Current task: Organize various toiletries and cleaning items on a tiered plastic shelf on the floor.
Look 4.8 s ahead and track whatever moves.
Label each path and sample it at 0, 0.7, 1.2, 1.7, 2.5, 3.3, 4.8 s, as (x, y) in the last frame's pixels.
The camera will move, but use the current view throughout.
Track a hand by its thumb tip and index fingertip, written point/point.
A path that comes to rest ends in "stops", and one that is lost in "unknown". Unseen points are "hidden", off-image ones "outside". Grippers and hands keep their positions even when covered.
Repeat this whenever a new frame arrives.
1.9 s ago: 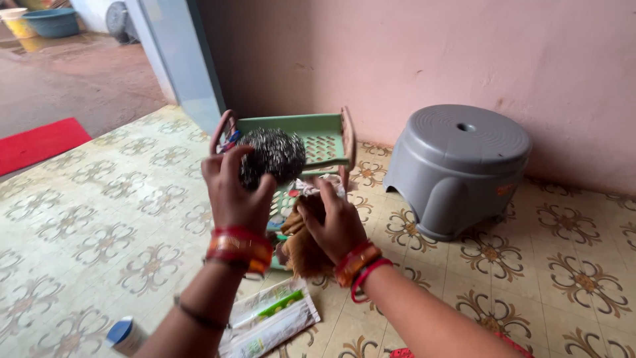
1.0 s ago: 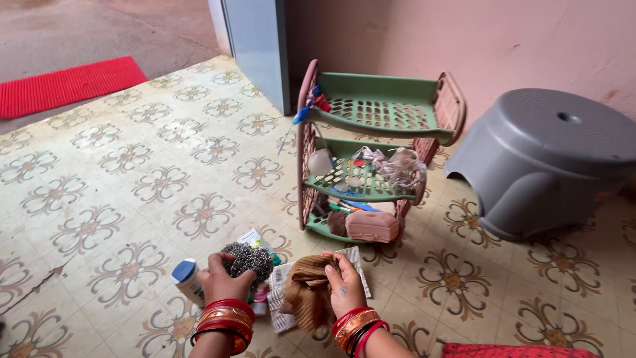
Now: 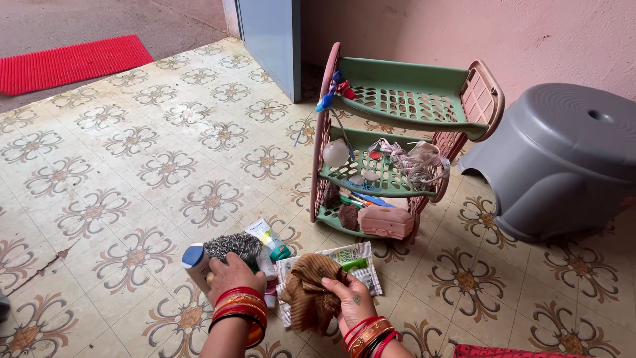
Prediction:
steel wool scrubber: (234, 251) (234, 251) (234, 251) (234, 251) (182, 279) (154, 308) (154, 308)
brown cloth: (311, 289) (308, 293) (310, 294) (307, 297) (311, 297) (315, 300) (344, 301)
white bottle with blue cap: (200, 268) (210, 297) (217, 316) (207, 309) (207, 309) (214, 310) (214, 265)
left hand: (261, 275)/(231, 261) (200, 279)/(190, 256) (221, 280)/(199, 273) (211, 255)/(213, 267) (209, 264)/(210, 270) (221, 309)/(203, 285) (274, 280)/(273, 262)
right hand: (326, 279)/(325, 270) (324, 280)/(322, 269) (325, 282)/(323, 271) (321, 283)/(320, 272) (326, 283)/(324, 272) (330, 287)/(327, 275) (361, 293)/(352, 284)

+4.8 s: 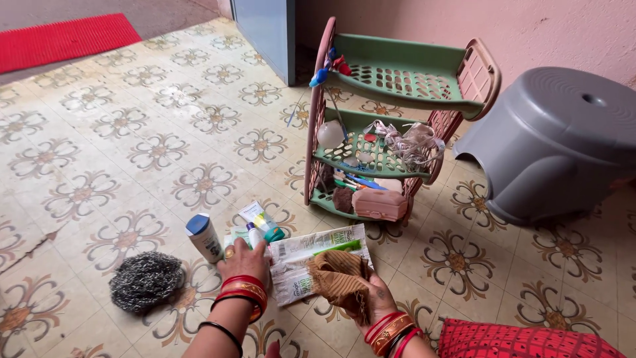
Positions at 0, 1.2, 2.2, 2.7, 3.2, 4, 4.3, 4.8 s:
brown cloth: (338, 280) (329, 280) (321, 252) (327, 235) (303, 272) (297, 262) (294, 248) (297, 228)
green Himalaya face wash tube: (240, 237) (245, 246) (270, 268) (291, 266) (288, 244) (288, 247) (295, 267) (300, 267)
left hand: (267, 261)/(265, 243) (258, 270)/(233, 252) (271, 248)/(280, 251) (284, 242)/(302, 243) (289, 241)/(301, 238) (284, 246)/(299, 241) stops
right hand: (354, 273)/(345, 264) (340, 272)/(337, 261) (335, 246)/(329, 240) (335, 227)/(335, 208) (314, 290)/(295, 260) (317, 288)/(297, 257) (312, 265)/(293, 239) (315, 242)/(295, 217)

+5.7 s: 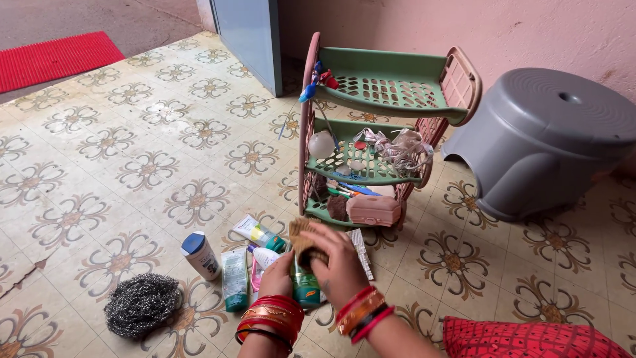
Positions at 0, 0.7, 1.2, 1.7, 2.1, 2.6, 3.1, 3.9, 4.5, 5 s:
brown cloth: (306, 242) (297, 254) (301, 236) (303, 267) (296, 260) (296, 265) (316, 274) (299, 272) (298, 270) (305, 239)
green Himalaya face wash tube: (305, 275) (298, 274) (296, 261) (297, 265) (294, 259) (293, 257) (292, 255) (292, 253) (292, 252) (297, 255)
left hand: (288, 252)/(300, 252) (276, 249)/(290, 246) (282, 246)/(296, 244) (279, 231)/(316, 232) (271, 229)/(305, 221) (274, 226)/(311, 222) (273, 227)/(310, 220) (275, 227)/(313, 226) (272, 225)/(306, 223) (273, 228)/(296, 226)
right hand: (316, 258)/(304, 233) (313, 272)/(297, 247) (314, 245)/(298, 224) (312, 276)/(295, 255) (317, 272)/(294, 249) (310, 274)/(287, 255) (332, 280)/(308, 262) (312, 285)/(291, 275) (318, 270)/(297, 254) (315, 256)/(294, 236)

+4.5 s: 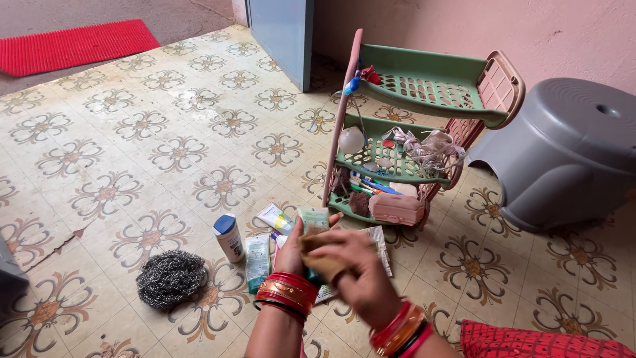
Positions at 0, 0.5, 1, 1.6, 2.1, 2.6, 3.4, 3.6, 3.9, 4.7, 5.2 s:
brown cloth: (324, 261) (331, 232) (307, 254) (321, 260) (348, 263) (298, 257) (307, 248) (339, 266) (349, 279) (321, 260) (307, 268)
green Himalaya face wash tube: (315, 244) (318, 248) (304, 238) (300, 241) (292, 243) (299, 243) (308, 236) (308, 246) (311, 247) (313, 247) (301, 233)
left hand: (297, 216)/(329, 217) (297, 220)/(319, 219) (288, 224)/(324, 222) (289, 222)/(302, 220) (294, 232)/(293, 229) (274, 228)/(304, 226) (294, 231)/(305, 229) (295, 229)/(308, 227) (296, 228)/(310, 226) (301, 227)/(316, 227) (289, 220)/(314, 219)
right hand: (344, 262)/(324, 245) (340, 249)/(320, 228) (317, 264)/(302, 242) (315, 275)/(319, 237) (347, 241)/(356, 233) (311, 280)/(309, 267) (330, 263)/(316, 244) (351, 267)/(335, 238) (356, 251)/(344, 242) (337, 264)/(323, 245) (327, 276)/(308, 252)

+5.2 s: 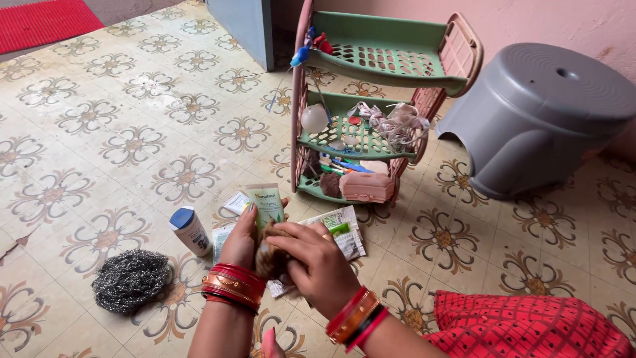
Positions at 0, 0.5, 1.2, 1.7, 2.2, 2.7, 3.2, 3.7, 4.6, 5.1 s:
brown cloth: (271, 255) (283, 227) (309, 208) (302, 267) (301, 224) (313, 231) (292, 256) (300, 266) (288, 250) (294, 195)
green Himalaya face wash tube: (267, 219) (280, 220) (305, 243) (292, 231) (292, 235) (302, 238) (281, 226) (290, 217) stops
left hand: (253, 206)/(280, 203) (271, 209)/(288, 204) (289, 220)/(302, 218) (271, 220)/(283, 214) (271, 218)/(283, 214) (284, 217)/(292, 209) (268, 210)/(278, 204) (278, 217)/(282, 204) (234, 205)/(296, 203) (239, 203)/(300, 195)
right hand: (292, 261)/(271, 238) (274, 232)/(274, 204) (307, 217)/(308, 198) (306, 267)/(300, 247) (304, 231)/(297, 212) (310, 234)/(305, 217) (308, 271)/(285, 248) (311, 261)/(295, 239) (310, 270)/(279, 245) (311, 214)/(293, 190)

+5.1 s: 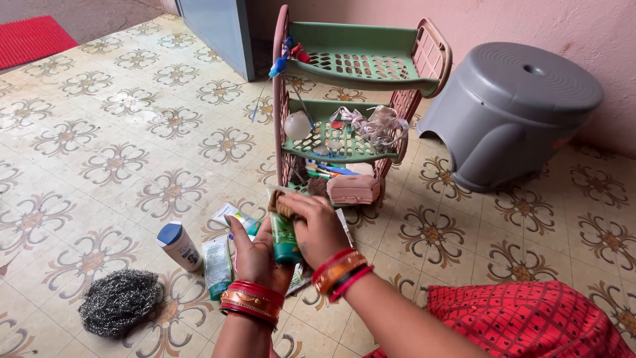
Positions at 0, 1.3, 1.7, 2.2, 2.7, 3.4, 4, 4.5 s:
brown cloth: (283, 204) (289, 217) (267, 237) (277, 212) (265, 214) (261, 257) (267, 218) (273, 218)
green Himalaya face wash tube: (283, 227) (279, 224) (270, 221) (276, 226) (278, 228) (261, 227) (265, 229) (271, 226)
left hand: (229, 215)/(289, 203) (225, 213)/(282, 202) (213, 219)/(269, 210) (219, 217)/(280, 204) (226, 216)/(278, 207) (241, 219)/(266, 220) (249, 221)/(262, 212) (255, 217)/(266, 207)
right hand: (301, 221)/(282, 199) (304, 235)/(282, 211) (291, 254)/(265, 230) (290, 228)/(280, 208) (284, 228)/(262, 206) (281, 271)/(257, 248) (278, 227)/(264, 209) (293, 226)/(270, 209)

